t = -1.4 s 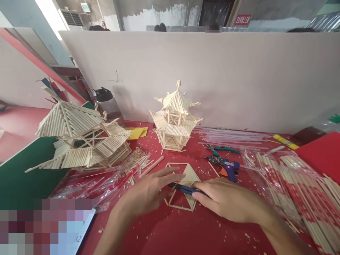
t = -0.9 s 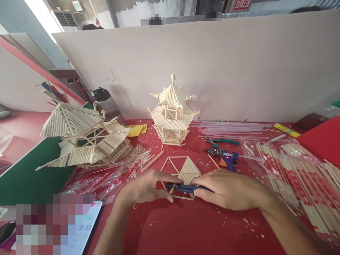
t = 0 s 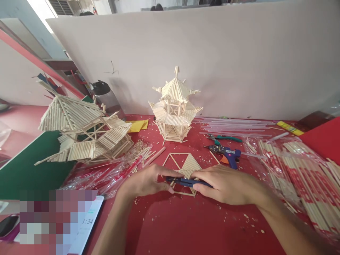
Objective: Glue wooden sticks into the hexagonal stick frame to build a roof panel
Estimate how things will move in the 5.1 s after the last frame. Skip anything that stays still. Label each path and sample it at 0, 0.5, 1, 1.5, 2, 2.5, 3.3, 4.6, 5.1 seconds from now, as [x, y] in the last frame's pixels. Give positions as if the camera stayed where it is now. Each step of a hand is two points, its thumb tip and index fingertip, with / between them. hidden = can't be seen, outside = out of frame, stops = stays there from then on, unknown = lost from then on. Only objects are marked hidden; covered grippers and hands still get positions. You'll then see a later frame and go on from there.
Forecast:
blue-handled cutter: [189, 183] [188, 181] [186, 180] [221, 186] [213, 191] [226, 189] stops
short wooden stick: [173, 184] [173, 184] [174, 190] [174, 190] hidden hidden [182, 174] [182, 171] [183, 176]
left hand: [175, 192]/[185, 177] [174, 191]/[185, 178] [170, 183]/[182, 174] [154, 169]/[156, 171] [178, 186]/[180, 187] [174, 185]/[176, 190] [183, 170]/[180, 176] [175, 172]/[181, 176] [174, 178]/[182, 183]
right hand: [194, 185]/[197, 189] [191, 185]/[199, 188] [190, 185]/[202, 190] [219, 185]/[226, 183] [213, 183]/[226, 181] [194, 176]/[196, 178] [184, 179]/[183, 179] [189, 176]/[185, 179] [197, 168]/[194, 172]

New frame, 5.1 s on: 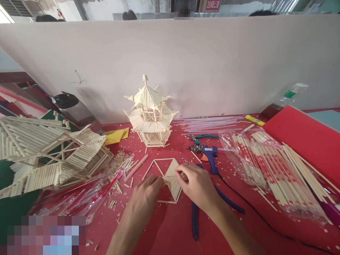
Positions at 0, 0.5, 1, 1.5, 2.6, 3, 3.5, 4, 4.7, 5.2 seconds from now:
blue hot glue gun: [208, 152] [208, 152] [208, 152] [208, 152] [208, 152] [208, 152] [208, 152] [208, 152] [209, 152] [213, 145]
left hand: [158, 187]/[166, 189] [161, 183]/[162, 189] [156, 186]/[163, 185] [156, 186]/[163, 182] [154, 188]/[162, 182] [154, 188]/[160, 186] [157, 184]/[160, 186] [160, 182]/[162, 183] [158, 183]/[161, 184] [151, 176]/[157, 177]
right hand: [178, 172]/[176, 176] [174, 178]/[169, 182] [171, 180]/[168, 184] [172, 184]/[166, 185] [172, 185]/[164, 181] [170, 183]/[163, 180] [171, 183]/[165, 181] [181, 183]/[176, 167] [209, 159]/[214, 158] [210, 156]/[214, 149]

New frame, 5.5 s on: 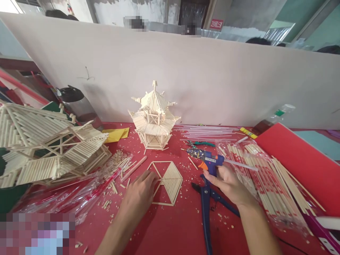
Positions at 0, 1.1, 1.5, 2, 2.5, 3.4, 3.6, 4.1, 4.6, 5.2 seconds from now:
blue hot glue gun: [211, 160] [191, 174] [191, 191] [187, 193] [186, 194] [190, 191] [187, 191] [187, 192] [182, 192] [182, 193]
right hand: [205, 173]/[203, 169] [184, 180]/[177, 177] [183, 195]/[191, 195] [179, 194]/[189, 195] [179, 195]/[188, 195] [182, 195]/[189, 195] [181, 195]/[188, 195] [177, 198]/[187, 200] [173, 196]/[184, 196] [174, 196]/[184, 197]

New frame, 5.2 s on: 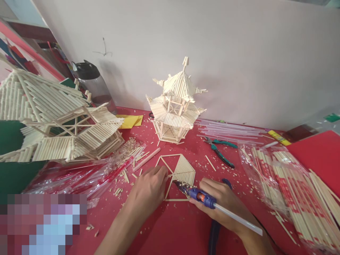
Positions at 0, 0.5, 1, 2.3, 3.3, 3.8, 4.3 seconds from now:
blue hot glue gun: [200, 196] [207, 192] hidden [219, 159] [224, 159] stops
left hand: [162, 177]/[165, 182] [161, 175]/[164, 181] [166, 178]/[168, 183] [174, 179]/[175, 179] [159, 168]/[160, 168] [161, 171]/[161, 178] [158, 173]/[158, 181]
right hand: [190, 197]/[201, 199] [197, 198]/[200, 199] unknown

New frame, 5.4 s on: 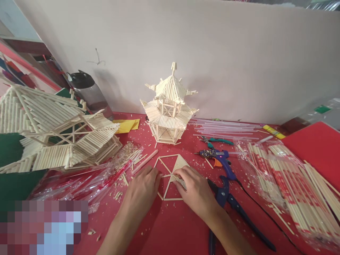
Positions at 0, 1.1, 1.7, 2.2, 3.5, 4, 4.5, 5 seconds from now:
left hand: [157, 173]/[158, 182] [160, 182]/[160, 187] [162, 182]/[166, 189] unknown
right hand: [177, 179]/[174, 177] [182, 185]/[174, 175] [181, 185]/[174, 178] [181, 185]/[175, 179] [177, 181]/[175, 180] stops

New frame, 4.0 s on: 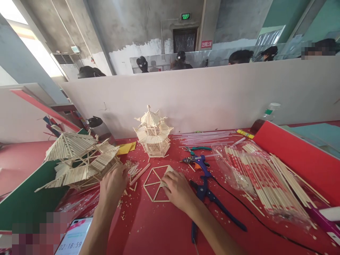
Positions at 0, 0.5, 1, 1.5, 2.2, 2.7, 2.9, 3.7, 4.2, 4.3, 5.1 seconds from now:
left hand: [125, 171]/[128, 172] [123, 172]/[128, 165] [126, 173]/[131, 168] [123, 172]/[126, 178] [153, 195]/[161, 185] [150, 188]/[152, 185] [137, 181]/[141, 180] [131, 171]/[133, 169] [135, 173]/[136, 176] [137, 174]/[139, 176] [145, 177]/[147, 177]
right hand: [164, 186]/[163, 184] [164, 185]/[163, 184] [164, 186]/[162, 184] [164, 186]/[162, 184] [163, 184]/[161, 182] [163, 185]/[161, 183] [163, 185]/[161, 183] [168, 178]/[165, 179] [175, 174]/[172, 175] stops

